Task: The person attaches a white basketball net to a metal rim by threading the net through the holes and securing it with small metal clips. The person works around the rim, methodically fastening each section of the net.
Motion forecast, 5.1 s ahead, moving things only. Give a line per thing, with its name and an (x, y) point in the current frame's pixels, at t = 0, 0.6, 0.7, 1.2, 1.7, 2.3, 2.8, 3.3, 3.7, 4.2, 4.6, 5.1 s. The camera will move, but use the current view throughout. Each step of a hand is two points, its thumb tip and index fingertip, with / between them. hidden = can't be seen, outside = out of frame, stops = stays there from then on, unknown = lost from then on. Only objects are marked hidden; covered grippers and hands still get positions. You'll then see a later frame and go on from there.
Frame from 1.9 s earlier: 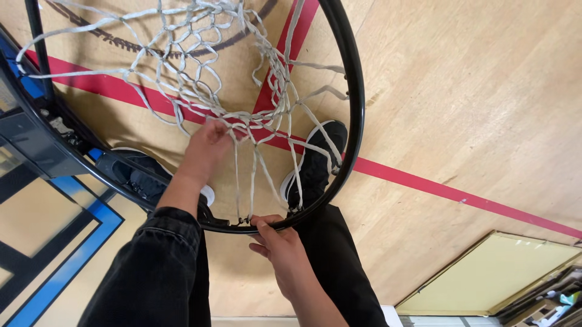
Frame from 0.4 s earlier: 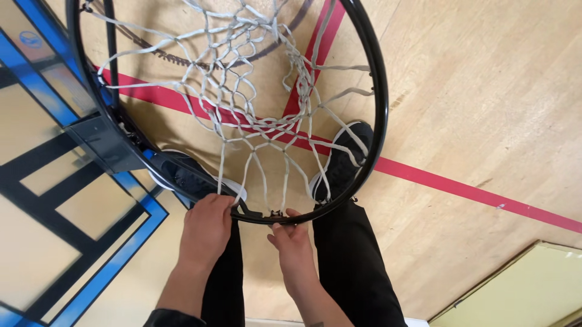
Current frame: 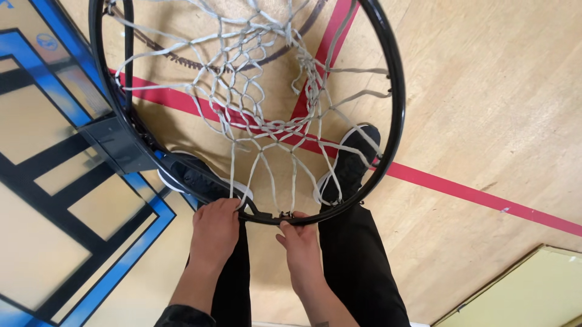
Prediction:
white basketball net: (264, 89) (260, 95) (259, 94) (258, 94) (260, 97) (265, 88) (253, 86) (252, 88) (239, 93) (255, 86) (256, 87) (246, 90)
left hand: (233, 213)/(240, 202) (232, 211)/(245, 202) (232, 208)/(240, 203) (242, 211)/(241, 207) (222, 231)/(226, 221) (237, 218)/(238, 205) (236, 209)/(242, 203) (234, 211)/(243, 203) (230, 210)/(234, 206) (237, 204)/(237, 201) (239, 205)/(238, 201) (234, 213)/(233, 205)
right hand: (286, 222)/(292, 213) (279, 224)/(292, 213) (260, 234)/(261, 231) (242, 203)/(231, 194) (239, 207)/(237, 205) (237, 205)/(238, 203) (235, 199)/(240, 200) (231, 202)/(236, 203) (229, 205)/(223, 190) (236, 196)/(232, 195) (235, 197)/(234, 195) (235, 201)/(233, 195)

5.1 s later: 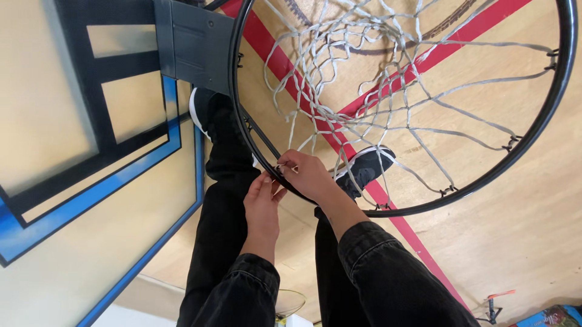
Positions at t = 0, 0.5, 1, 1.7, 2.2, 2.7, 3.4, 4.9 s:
white basketball net: (356, 80) (356, 80) (358, 80) (358, 79) (356, 83) (354, 91) (356, 93) (367, 82)
left hand: (268, 179)/(270, 171) (280, 190)/(279, 175) (270, 182)/(273, 174) (280, 174)/(282, 164) (284, 172)/(282, 159) (274, 167)/(275, 165) (278, 166)/(273, 169) (282, 160)/(279, 165)
right hand: (283, 170)/(280, 163) (282, 169)/(279, 163) (288, 170)/(280, 163) (285, 166)/(280, 161) (283, 162)/(281, 162) (286, 162)/(287, 164) (294, 159)/(291, 156) (333, 97)/(326, 89)

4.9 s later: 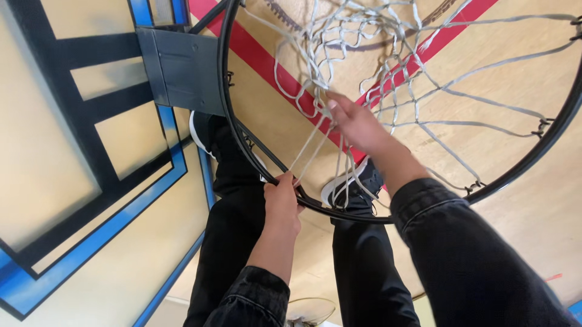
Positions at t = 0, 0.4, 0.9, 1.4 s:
right hand: (332, 103)/(325, 95) (335, 161)/(341, 163) (345, 128)/(349, 125) (361, 149)/(380, 153)

